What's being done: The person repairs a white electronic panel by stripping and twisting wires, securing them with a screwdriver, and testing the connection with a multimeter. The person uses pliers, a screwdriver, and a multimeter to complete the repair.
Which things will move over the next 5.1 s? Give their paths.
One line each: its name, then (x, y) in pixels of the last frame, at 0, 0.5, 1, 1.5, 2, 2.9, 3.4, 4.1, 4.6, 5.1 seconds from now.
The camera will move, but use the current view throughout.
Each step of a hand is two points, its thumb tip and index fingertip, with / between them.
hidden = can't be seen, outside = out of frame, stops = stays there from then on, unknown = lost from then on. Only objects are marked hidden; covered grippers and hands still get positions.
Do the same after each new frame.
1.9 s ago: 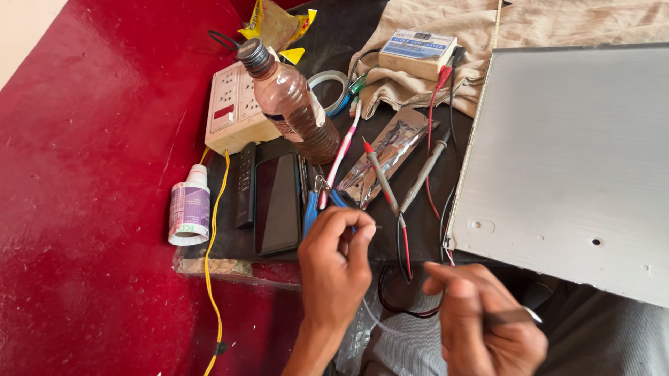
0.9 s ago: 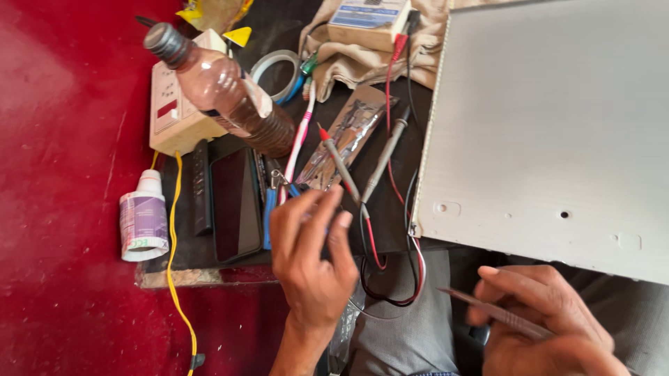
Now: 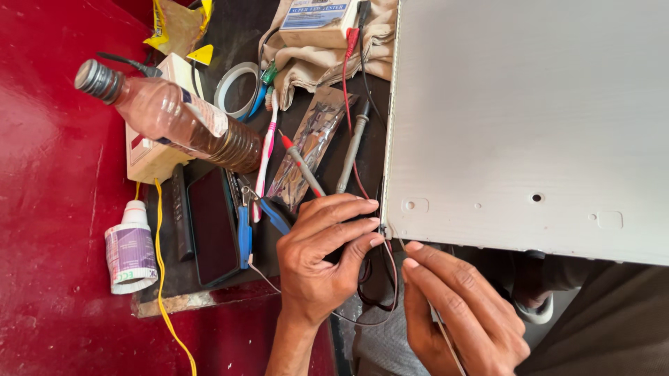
metal tweezers: (439, 322) (430, 313) (425, 306) (424, 311) (438, 301) (460, 295) (459, 306) (433, 310) (427, 310) (435, 302)
thin white wire with connector: (361, 323) (365, 314) (365, 311) (364, 311) (359, 312) (356, 312) (381, 266) (381, 258) hidden hidden
left hand: (382, 234)/(375, 218) (383, 233)/(379, 220) (383, 234)/(380, 221) (383, 235)/(379, 222) (380, 237)/(376, 224) (381, 240)/(374, 225) (386, 278)/(369, 272) (375, 272)/(367, 261) (379, 246)/(374, 232) (378, 245)/(373, 232)
right hand: (408, 259)/(414, 259) (401, 265)/(409, 261) (398, 266)/(410, 259) (398, 269)/(410, 261) (407, 264)/(420, 259) (420, 262)/(421, 256) (413, 263)/(423, 258) (402, 268)/(414, 267) (404, 260)/(405, 262) (406, 258)/(414, 257)

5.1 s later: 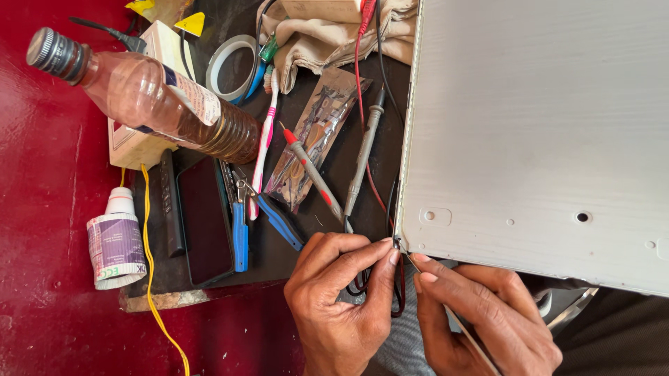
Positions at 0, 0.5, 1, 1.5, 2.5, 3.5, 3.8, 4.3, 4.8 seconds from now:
metal tweezers: (457, 322) (448, 323) (426, 330) (451, 324) (441, 323) (454, 320) (441, 321) (436, 321) (434, 322)
right hand: (422, 267)/(434, 269) (413, 265)/(426, 272) (401, 275)/(415, 274) (411, 265)/(431, 279) (406, 268)/(427, 275) (417, 274)/(425, 263) (415, 276)/(425, 265) (410, 271)/(420, 266) (410, 272)/(420, 269)

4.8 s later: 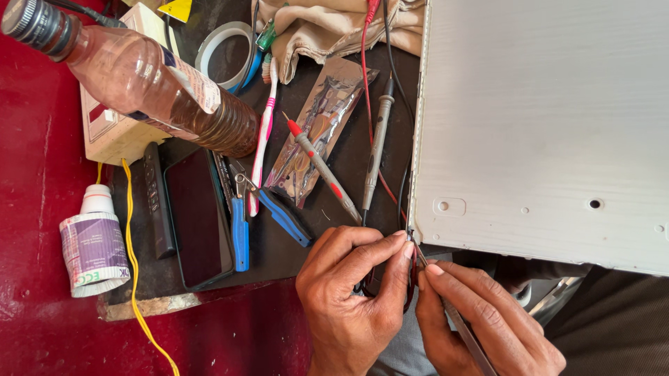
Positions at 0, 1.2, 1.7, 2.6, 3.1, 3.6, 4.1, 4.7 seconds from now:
metal tweezers: (456, 319) (451, 333) (445, 332) (419, 257) (516, 314) (492, 310) (461, 309) (439, 326)
right hand: (425, 269)/(440, 265) (413, 277)/(428, 265) (413, 282)/(425, 267) (432, 270)/(429, 266) (455, 260)/(477, 256) (434, 260)/(450, 251) (423, 270)/(434, 258) (416, 267)/(427, 261)

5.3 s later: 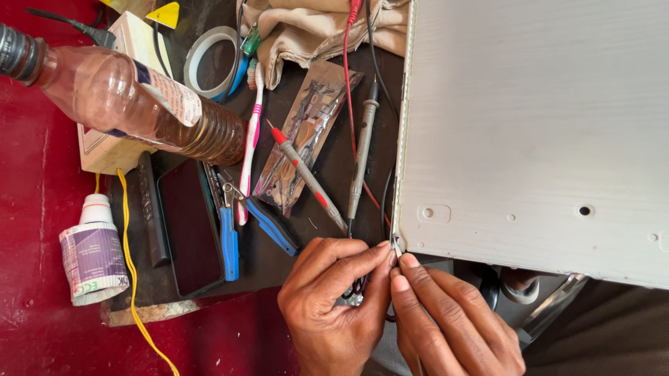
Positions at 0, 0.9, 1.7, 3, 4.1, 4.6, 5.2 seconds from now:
metal tweezers: (400, 256) (401, 256) (423, 301) (424, 303) (401, 258) (402, 257) (406, 254)
right hand: (408, 283)/(406, 269) (397, 273)/(403, 264) (399, 281)/(403, 270) (399, 273)/(403, 265) (396, 269)/(400, 264) (412, 279)/(400, 271) (417, 267)/(407, 268)

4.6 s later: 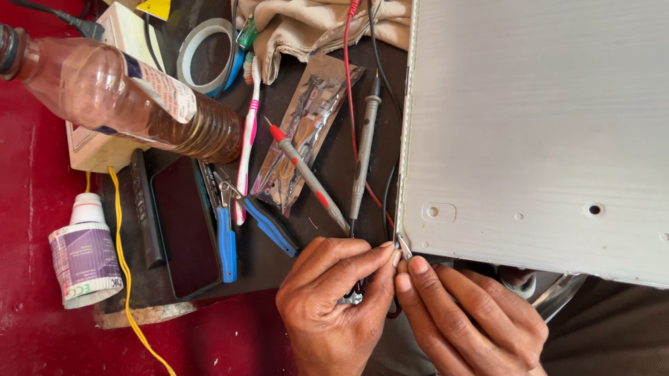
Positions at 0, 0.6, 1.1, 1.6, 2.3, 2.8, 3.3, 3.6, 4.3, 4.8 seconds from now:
metal tweezers: (408, 255) (413, 252) (439, 233) (473, 324) (437, 338) (436, 339) (451, 328) (456, 320) (460, 317) (590, 188)
left hand: (391, 256)/(387, 242) (397, 255)/(389, 243) (394, 254)/(384, 245) (393, 252)/(385, 233) (396, 253)/(390, 232) (395, 254)/(389, 234) (395, 254)/(388, 234) (396, 253)/(389, 228) (391, 252)/(394, 235) (397, 256)/(402, 240)
right hand: (418, 277)/(407, 270) (424, 265)/(414, 267) (462, 267)/(434, 254) (435, 279)/(447, 273) (415, 280)/(420, 277) (417, 277)/(420, 279) (417, 265)/(428, 270) (418, 263)/(430, 266) (424, 275)/(435, 273) (483, 233)/(489, 232)

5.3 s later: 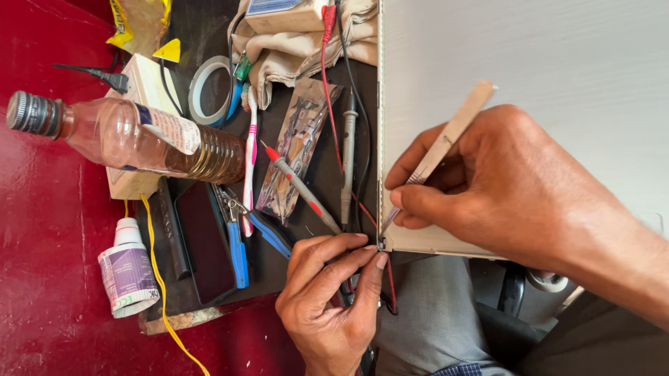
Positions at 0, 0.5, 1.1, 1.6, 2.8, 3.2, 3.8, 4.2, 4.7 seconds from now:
metal tweezers: (439, 153) (428, 148) (426, 147) (415, 143) (417, 147) (414, 146) (464, 256) (428, 316) (404, 319)
right hand: (404, 191)/(401, 192) (399, 189)/(405, 191) (398, 187)/(405, 194) (389, 184)/(395, 189) (399, 183)/(399, 193) (397, 183)/(403, 188) (410, 240)/(416, 236) (402, 274)/(421, 286) (386, 297)/(396, 286)

